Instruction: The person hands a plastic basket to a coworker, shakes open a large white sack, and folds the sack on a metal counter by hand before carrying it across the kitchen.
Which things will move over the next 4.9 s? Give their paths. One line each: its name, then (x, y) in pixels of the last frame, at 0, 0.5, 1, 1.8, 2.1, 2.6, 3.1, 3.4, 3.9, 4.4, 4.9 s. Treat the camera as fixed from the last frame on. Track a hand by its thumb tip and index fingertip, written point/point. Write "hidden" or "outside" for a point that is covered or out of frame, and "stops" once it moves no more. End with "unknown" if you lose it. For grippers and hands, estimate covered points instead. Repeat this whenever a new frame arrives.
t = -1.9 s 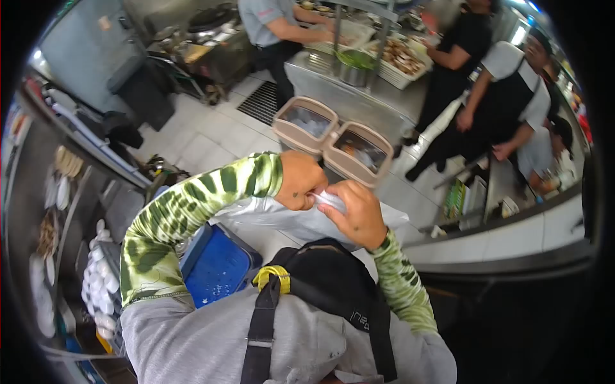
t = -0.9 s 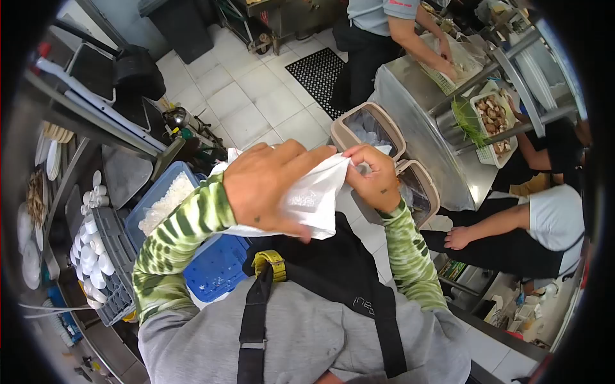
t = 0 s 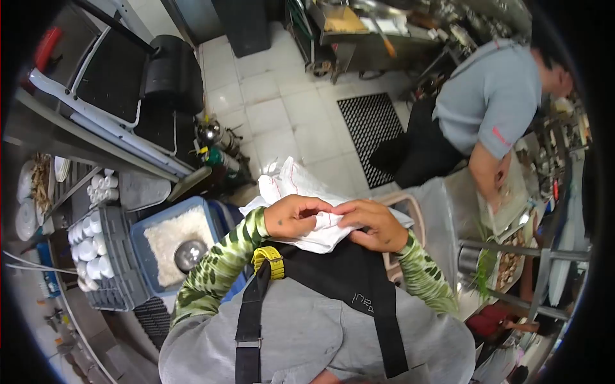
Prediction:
large white sack: (312, 197) (232, 125) (243, 90) (310, 26) (306, 12) (316, 22) (312, 6) (303, 2) outside (306, 3) outside
left hand: (317, 225)/(334, 214) (296, 122)/(297, 117) (295, 82)/(298, 73) (272, 13)/(269, 17) (262, 16)/(260, 11) (291, 17)/(293, 16) (303, 17)/(305, 19) (302, 10)/(302, 14) (297, 3)/(299, 5) (297, 5)/(301, 8) (303, 0)/outside
right hand: (350, 237)/(343, 224) (312, 147)/(306, 135) (319, 85)/(317, 65) (365, 38)/(364, 26) (357, 26)/(358, 16) (372, 31)/(375, 23) (333, 10)/outside (316, 4)/outside outside (322, 22)/(312, 9) (312, 4)/outside

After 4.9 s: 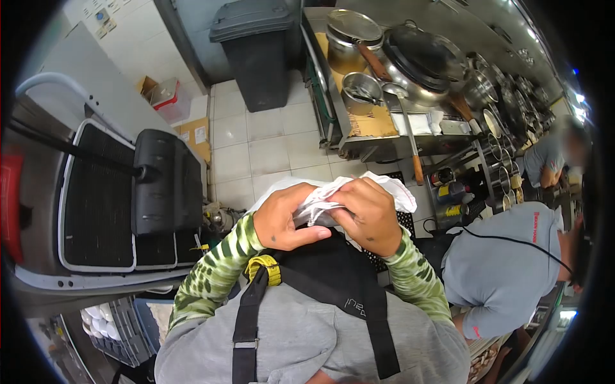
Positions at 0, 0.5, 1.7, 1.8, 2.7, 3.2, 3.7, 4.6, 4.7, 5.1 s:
large white sack: (322, 195) (309, 160) (394, 228) (395, 241) outside outside outside outside outside outside
left hand: (322, 218)/(328, 197) (233, 142)/(240, 124) (380, 247)/(417, 196) (382, 244)/(408, 213) unknown
right hand: (335, 213)/(333, 198) (406, 225)/(407, 144) (390, 243)/(407, 236) (396, 261)/(414, 248) outside outside outside outside outside outside

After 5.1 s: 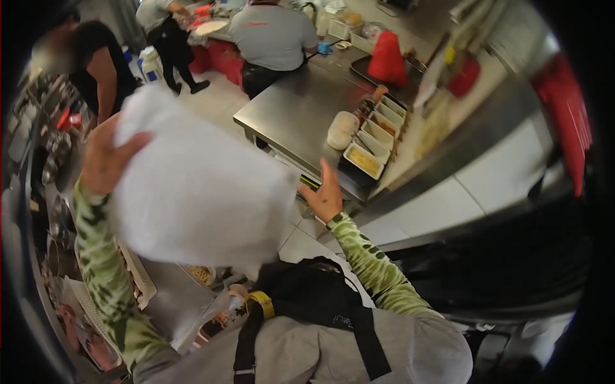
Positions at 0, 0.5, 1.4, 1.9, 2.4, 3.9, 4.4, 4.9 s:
large white sack: (197, 187) (236, 118) (278, 87) (280, 125) (288, 116) (288, 119) (272, 143) (270, 142)
left hand: (145, 136)/(141, 122) (255, 105)/(258, 95) (220, 55)/(228, 48) (303, 72)/(305, 74) (337, 81)/(344, 76) (336, 91)/(342, 81) (276, 131)/(295, 129) (307, 109)/(321, 103)
right hand: (296, 192)/(317, 166) (270, 104)/(264, 79) (302, 101)/(318, 100) (282, 194)/(294, 201) (258, 163)/(262, 171) (276, 181)/(268, 177) (243, 203)/(242, 204) (246, 195)/(243, 203)

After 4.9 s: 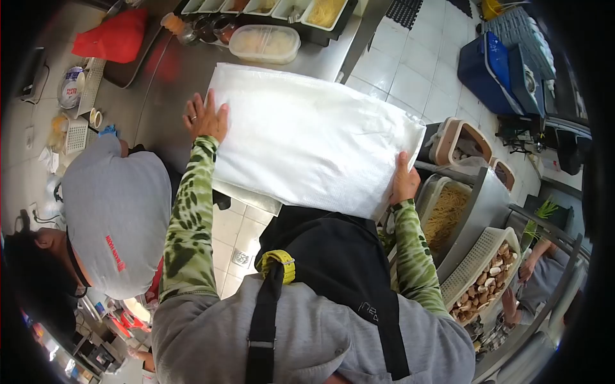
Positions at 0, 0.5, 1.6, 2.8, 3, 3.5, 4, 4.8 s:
large white sack: (309, 142) (302, 140) (313, 159) (254, 162) (262, 157) (261, 158) (260, 147) (273, 150)
left hand: (227, 107)/(211, 90) (316, 116)/(309, 90) (316, 204)/(310, 181) (232, 199)/(223, 206) (225, 179)/(221, 189) (229, 172)/(204, 175) (262, 156)/(238, 142) (268, 161)/(245, 145)
right hand: (404, 153)/(397, 158) (404, 154)/(400, 155) (430, 159)/(400, 142) (281, 104)/(286, 95) (283, 103)/(288, 93) (258, 132)/(241, 110) (263, 132)/(245, 110) (327, 107)/(304, 115)

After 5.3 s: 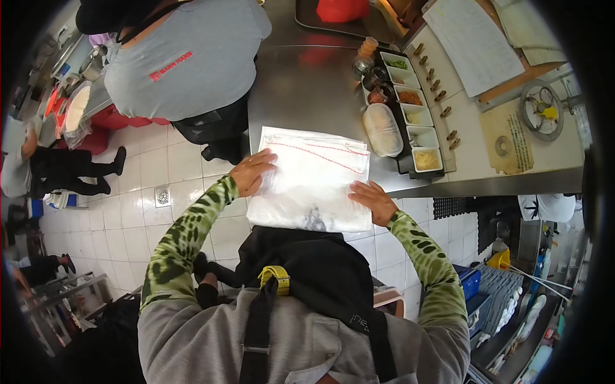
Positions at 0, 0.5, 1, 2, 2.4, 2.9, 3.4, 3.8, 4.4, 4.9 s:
large white sack: (311, 180) (312, 163) (316, 163) (305, 182) (301, 185) (311, 182) (317, 165) (314, 164) (300, 180) (314, 162)
left hand: (257, 176)/(273, 166) (267, 182)/(269, 166) (276, 146)/(258, 142) (282, 153)/(280, 148) (285, 163)/(280, 159) (296, 165)/(279, 157) (316, 185)/(308, 152) (314, 183)/(306, 152) (273, 207)/(271, 201) (318, 219)/(332, 206)
right hand: (362, 209)/(351, 195) (361, 173)/(361, 176) (362, 172)/(364, 175) (342, 165)/(350, 161) (338, 166)/(346, 165) (324, 162)/(338, 146) (313, 156)/(316, 134) (309, 144)/(316, 126) (296, 157)/(309, 139) (344, 145)/(331, 146)

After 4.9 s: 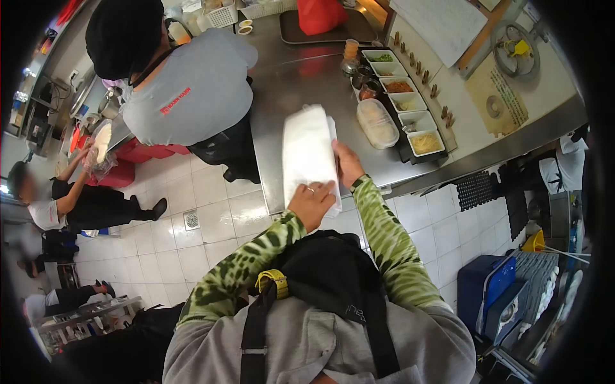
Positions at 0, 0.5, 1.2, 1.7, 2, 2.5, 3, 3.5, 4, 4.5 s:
large white sack: (309, 161) (316, 176) (313, 171) (317, 179) (315, 179) (309, 168) (309, 168) (307, 167) (306, 163) (307, 156)
left hand: (319, 213)/(330, 199) (316, 163)/(310, 140) (327, 137)/(309, 121) (320, 131)/(310, 130) (312, 125)/(302, 129) (338, 179)/(334, 153) (324, 164)/(322, 140) (324, 165)/(321, 142) (322, 166)/(320, 144) (309, 209)/(303, 190)
right hand: (337, 142)/(327, 146) (333, 159)/(336, 160) (335, 198)/(336, 206) (350, 196)/(351, 200) (355, 196)/(355, 195) (352, 193)/(351, 196) (337, 205)/(339, 206) (338, 208)/(332, 192) (326, 206)/(317, 199) (321, 197)/(316, 193)

